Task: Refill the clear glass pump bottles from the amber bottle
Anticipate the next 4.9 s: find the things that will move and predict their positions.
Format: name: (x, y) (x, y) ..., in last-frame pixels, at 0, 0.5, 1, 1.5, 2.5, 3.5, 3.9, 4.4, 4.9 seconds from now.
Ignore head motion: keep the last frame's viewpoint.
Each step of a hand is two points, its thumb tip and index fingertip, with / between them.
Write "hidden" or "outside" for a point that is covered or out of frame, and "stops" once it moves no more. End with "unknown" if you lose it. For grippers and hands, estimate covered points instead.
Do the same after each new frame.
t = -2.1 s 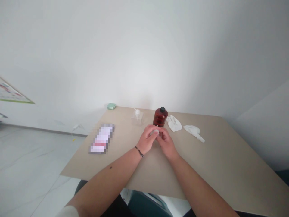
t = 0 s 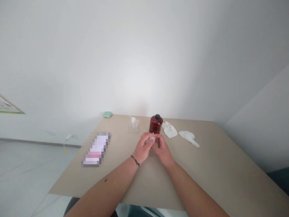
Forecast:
clear square glass bottle: (151, 149) (151, 149) (152, 149) (152, 149) (150, 144) stops
white pump head with tube: (152, 138) (152, 138) (153, 138) (152, 138) (153, 137) (159, 137) (172, 134) (172, 132) (169, 128)
left hand: (153, 138)/(156, 137) (153, 138)/(156, 137) (153, 138)/(156, 137) (153, 139)/(156, 136) (151, 147)/(144, 128) (153, 152)/(147, 128) (152, 151)/(147, 129) (151, 149)/(146, 129) (151, 149)/(147, 129)
right hand: (151, 142)/(152, 136) (150, 142)/(152, 137) (152, 142)/(152, 137) (152, 142)/(150, 136) (153, 141)/(152, 135) (159, 139)/(159, 135) (173, 134)/(172, 132) stops

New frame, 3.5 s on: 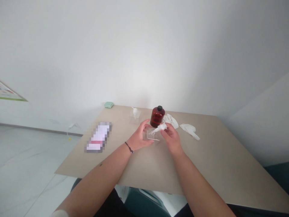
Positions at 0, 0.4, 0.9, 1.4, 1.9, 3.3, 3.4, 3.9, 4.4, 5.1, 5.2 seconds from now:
white pump head with tube: (161, 127) (175, 125) (174, 125) (171, 121) stops
amber bottle: (157, 118) (157, 118) (157, 118) (157, 118) (157, 118) (157, 118) (157, 118) (158, 117) (165, 133) (149, 161) (149, 160)
black screw cap: (160, 108) (160, 108) (160, 108) (160, 108) (160, 108) (160, 108) (160, 108) (163, 106) (173, 118) (154, 154) (154, 154)
left hand: (154, 142)/(149, 120) (153, 141)/(149, 120) (152, 139)/(148, 120) (152, 139)/(149, 120) (152, 139)/(147, 120) (154, 144)/(150, 122) (154, 144)/(149, 122) (154, 145)/(149, 121) (159, 152)/(149, 126) (158, 177)/(152, 147) (158, 177)/(152, 148)
right hand: (161, 130)/(161, 126) (175, 126)/(175, 124) (175, 128)/(174, 123) (176, 129)/(172, 124) (177, 129)/(173, 126) (165, 116)/(165, 111) (163, 109)/(163, 105) (159, 106)/(160, 107) (166, 119)/(166, 119) (149, 150)/(151, 151) (150, 152)/(150, 153)

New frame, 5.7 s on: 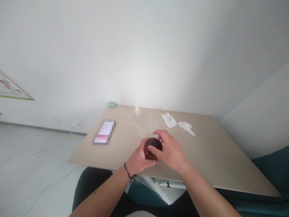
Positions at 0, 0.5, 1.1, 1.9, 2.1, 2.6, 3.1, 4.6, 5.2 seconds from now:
amber bottle: (153, 149) (152, 149) (153, 149) (152, 149) (152, 149) (153, 149) (154, 149) (163, 125) (162, 127)
left hand: (158, 163)/(154, 140) (159, 162)/(153, 140) (159, 162)/(153, 139) (158, 162)/(153, 139) (159, 162)/(153, 139) (157, 164)/(152, 140) (158, 163)/(152, 139) (149, 132)/(146, 119) (149, 134)/(147, 121)
right hand: (153, 146)/(153, 135) (153, 144)/(155, 140) (155, 144)/(155, 138) (152, 145)/(155, 139) (158, 142)/(156, 137) (169, 126)/(167, 127) (173, 132)/(168, 129) (163, 130)/(165, 119) (165, 132)/(162, 123)

